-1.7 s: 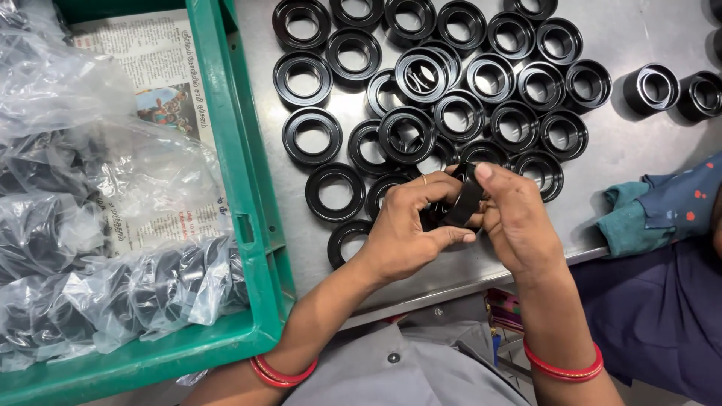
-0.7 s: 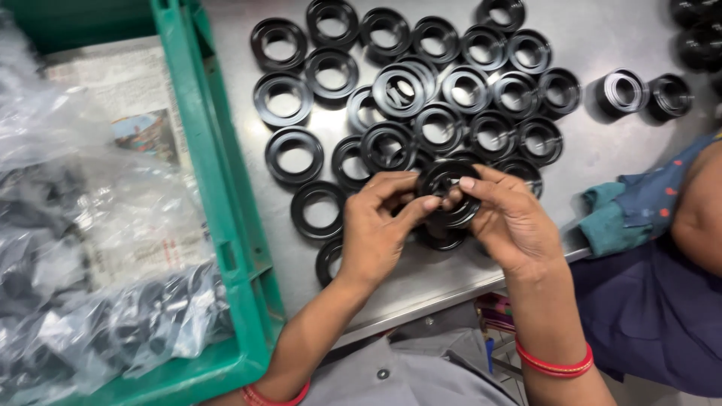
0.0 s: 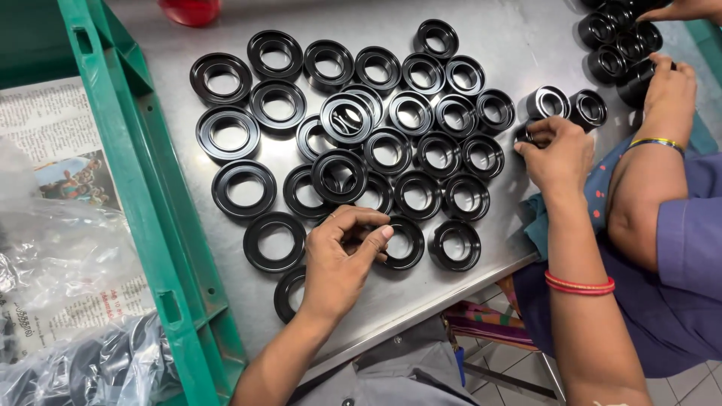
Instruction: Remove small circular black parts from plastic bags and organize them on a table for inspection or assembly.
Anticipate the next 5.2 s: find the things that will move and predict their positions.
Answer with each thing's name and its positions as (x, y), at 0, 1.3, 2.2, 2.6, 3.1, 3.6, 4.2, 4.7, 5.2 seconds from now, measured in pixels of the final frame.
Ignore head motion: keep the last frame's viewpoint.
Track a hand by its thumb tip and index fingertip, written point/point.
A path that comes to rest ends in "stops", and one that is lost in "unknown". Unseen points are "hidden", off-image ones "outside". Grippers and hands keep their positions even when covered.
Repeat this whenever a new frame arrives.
black metal ring: (531, 138) (555, 95) stops
black metal ring: (466, 197) (482, 183) (387, 210) (411, 222) (413, 231) (416, 233) (403, 225) (509, 165) (550, 125)
left hand: (389, 229)/(389, 222) (402, 227)/(403, 226) (401, 236)/(391, 223) (411, 257)/(402, 232) (416, 265)/(406, 233) (419, 271)/(411, 237) (396, 231)/(408, 225) (399, 233)/(402, 220) (401, 235)/(402, 230)
right hand: (519, 143)/(533, 128) (460, 199)/(477, 183) (408, 246)/(415, 225) (397, 241)/(400, 189) (410, 224)/(414, 187) (428, 209)/(404, 202) (428, 186)/(407, 208) (512, 167)/(515, 149) (532, 142)/(539, 134)

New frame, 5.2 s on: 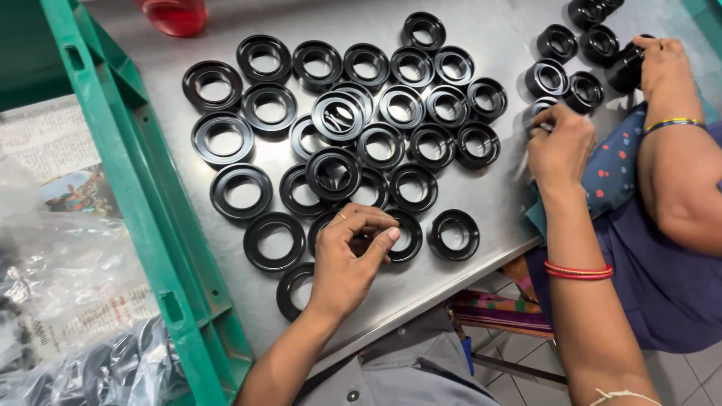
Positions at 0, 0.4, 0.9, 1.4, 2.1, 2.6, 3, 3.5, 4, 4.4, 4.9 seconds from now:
black metal ring: (476, 145) (472, 145) (412, 201) (398, 221) (407, 233) (402, 237) (394, 228) (462, 182) (532, 138) (539, 135) (539, 135)
black metal ring: (453, 235) (453, 235) (453, 235) (453, 235) (453, 235) (453, 235) (453, 235) (453, 235) (453, 235) (453, 235) (476, 185)
left hand: (396, 232)/(397, 227) (395, 230)/(394, 225) (400, 234)/(400, 209) (406, 247)/(405, 231) (415, 271)/(408, 242) (420, 270)/(413, 245) (394, 233)/(403, 219) (393, 226)/(397, 212) (402, 231)/(405, 227) stops
right hand: (527, 131)/(535, 123) (456, 172)/(476, 131) (422, 225)/(458, 176) (427, 213)/(432, 170) (414, 203)/(404, 207) (407, 201)/(393, 200) (426, 182)/(410, 202) (481, 192)/(475, 163) (514, 153)/(525, 148) (472, 205)/(479, 195) (484, 194)/(511, 174)

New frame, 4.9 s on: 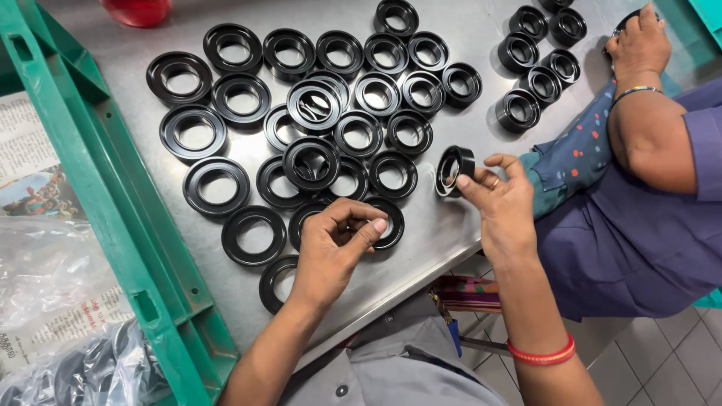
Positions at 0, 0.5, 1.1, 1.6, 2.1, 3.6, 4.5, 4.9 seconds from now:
black metal ring: (455, 171) (384, 211) (387, 216) (392, 229) (393, 224) (381, 204) (515, 96) (515, 96)
black metal ring: (460, 85) (460, 85) (460, 85) (460, 85) (460, 85) (460, 85) (456, 87) (460, 128)
left hand: (383, 222)/(385, 219) (399, 238)/(391, 215) (397, 248)/(386, 233) (403, 266)/(398, 240) (404, 270)/(397, 244) (360, 207)/(370, 209) (383, 225)/(381, 226) (386, 232)/(383, 231)
right hand: (462, 180)/(487, 158) (387, 249)/(412, 198) (384, 234)/(384, 182) (393, 193)/(372, 208) (375, 253)/(382, 192) (419, 191)/(397, 197) (455, 116)/(452, 87) (472, 133)/(498, 110)

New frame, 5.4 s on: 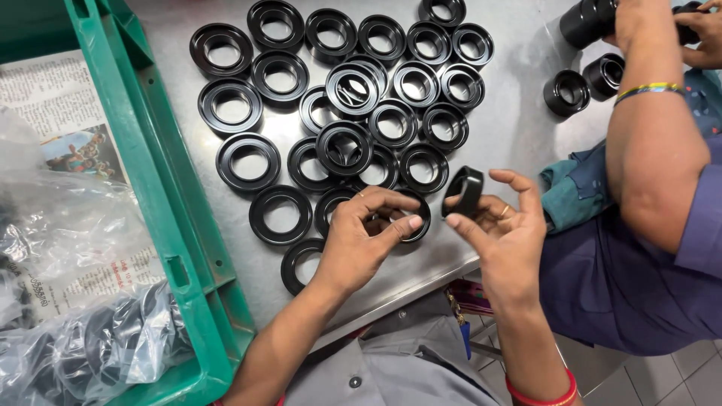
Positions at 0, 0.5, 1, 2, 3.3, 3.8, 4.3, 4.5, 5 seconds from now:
black metal ring: (463, 194) (414, 203) (423, 210) (416, 210) (544, 120) stops
black metal ring: (442, 9) (442, 9) (442, 9) (442, 9) (442, 9) (438, 11) outside (441, 110) (403, 205)
left hand: (418, 221)/(415, 210) (420, 234)/(413, 211) (424, 249)/(422, 223) (418, 230)/(416, 210) (412, 215)/(415, 214) (412, 219)/(413, 218) (406, 220)/(409, 220) (406, 216)/(410, 203) (417, 230)/(421, 207)
right hand: (453, 215)/(493, 175) (437, 230)/(448, 177) (435, 179)/(407, 180) (440, 175)/(416, 191) (452, 85)/(436, 45) (436, 21)/outside outside (483, 121)/(494, 71) (425, 238)/(433, 177)

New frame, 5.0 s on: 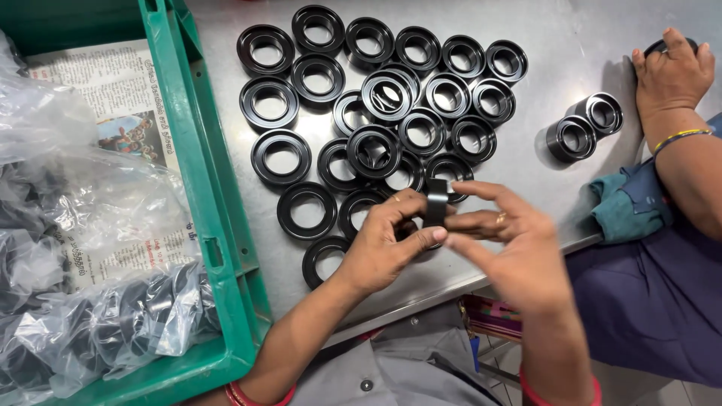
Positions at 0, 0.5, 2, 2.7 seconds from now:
black metal ring: (435, 204) (454, 213) (485, 186) (589, 119)
left hand: (442, 233)/(447, 212) (453, 257)/(449, 234) (441, 214)/(441, 193) (447, 229)/(448, 221)
right hand: (448, 242)/(460, 184) (461, 203)/(444, 192) (503, 186)/(491, 179) (571, 139)/(578, 134)

